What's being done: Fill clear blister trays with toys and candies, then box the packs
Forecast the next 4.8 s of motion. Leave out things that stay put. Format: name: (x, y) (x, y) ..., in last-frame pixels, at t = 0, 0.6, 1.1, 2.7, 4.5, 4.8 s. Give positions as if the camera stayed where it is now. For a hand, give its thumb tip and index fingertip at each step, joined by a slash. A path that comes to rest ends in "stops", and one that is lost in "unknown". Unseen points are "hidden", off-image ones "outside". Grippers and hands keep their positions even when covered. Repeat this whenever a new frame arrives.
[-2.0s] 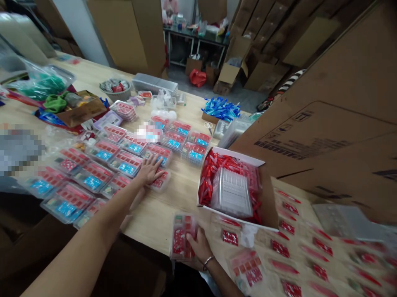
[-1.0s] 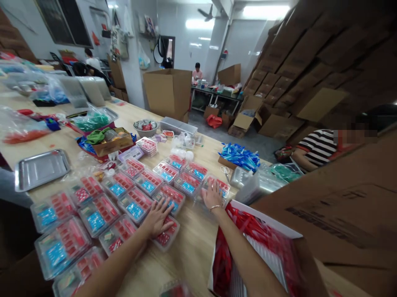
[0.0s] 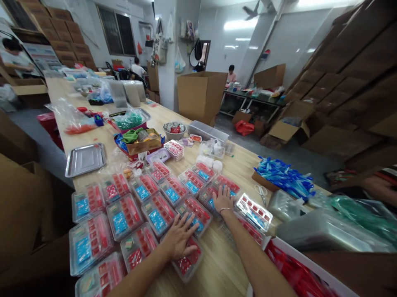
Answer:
left hand: (197, 252)/(201, 226) (197, 251)/(201, 225) (197, 251)/(201, 225) outside outside unknown
right hand: (215, 194)/(222, 187) (215, 193)/(222, 187) (214, 191)/(220, 184) outside outside outside

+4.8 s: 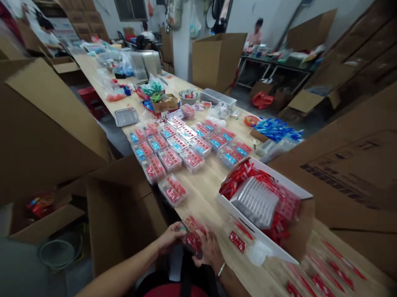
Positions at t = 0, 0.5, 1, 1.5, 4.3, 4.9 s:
stack of red blister packs: (173, 191) (170, 191) (171, 195) (149, 219) (138, 177) (138, 177)
red blister pack: (194, 237) (171, 186) (168, 191) (141, 216) (138, 176) (138, 176)
left hand: (188, 230)/(184, 230) (166, 190)/(161, 191) (169, 193)/(172, 195) (151, 217)/(155, 212) (129, 181)/(125, 177) (147, 175)/(149, 171)
right hand: (196, 254)/(195, 229) (170, 202)/(176, 185) unknown

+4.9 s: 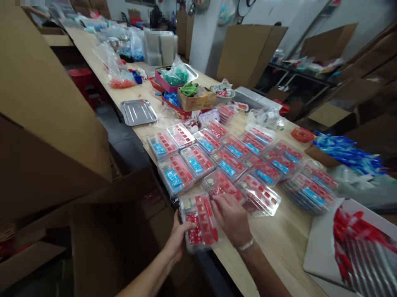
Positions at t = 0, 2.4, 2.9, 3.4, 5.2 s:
stack of red blister packs: (198, 221) (157, 207) stops
stack of red blister packs: (222, 186) (221, 190) (228, 214) (216, 254) (144, 241)
stack of red blister packs: (259, 195) (251, 190) (260, 215) (255, 273) (138, 266)
left hand: (193, 224)/(184, 208) (225, 187)/(200, 184) (232, 213)/(218, 200) (221, 262)/(203, 227) (140, 248)/(140, 231)
right hand: (213, 205)/(210, 202) (258, 187)/(264, 187) (263, 216)/(256, 214) (257, 268)/(247, 249) (143, 257)/(141, 243)

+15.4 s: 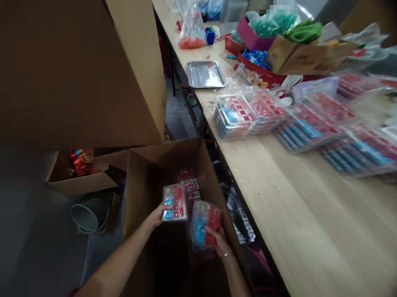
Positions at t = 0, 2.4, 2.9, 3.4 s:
stack of blue and red blister packs: (234, 114) (234, 114) (224, 117) (213, 121)
stack of red blister packs: (265, 109) (265, 109) (255, 108) (242, 122)
left hand: (173, 207)/(174, 201) (197, 133)/(180, 129) unknown
right hand: (206, 227)/(206, 217) (259, 176)/(256, 172) (264, 82)/(263, 89) (239, 110)/(248, 115)

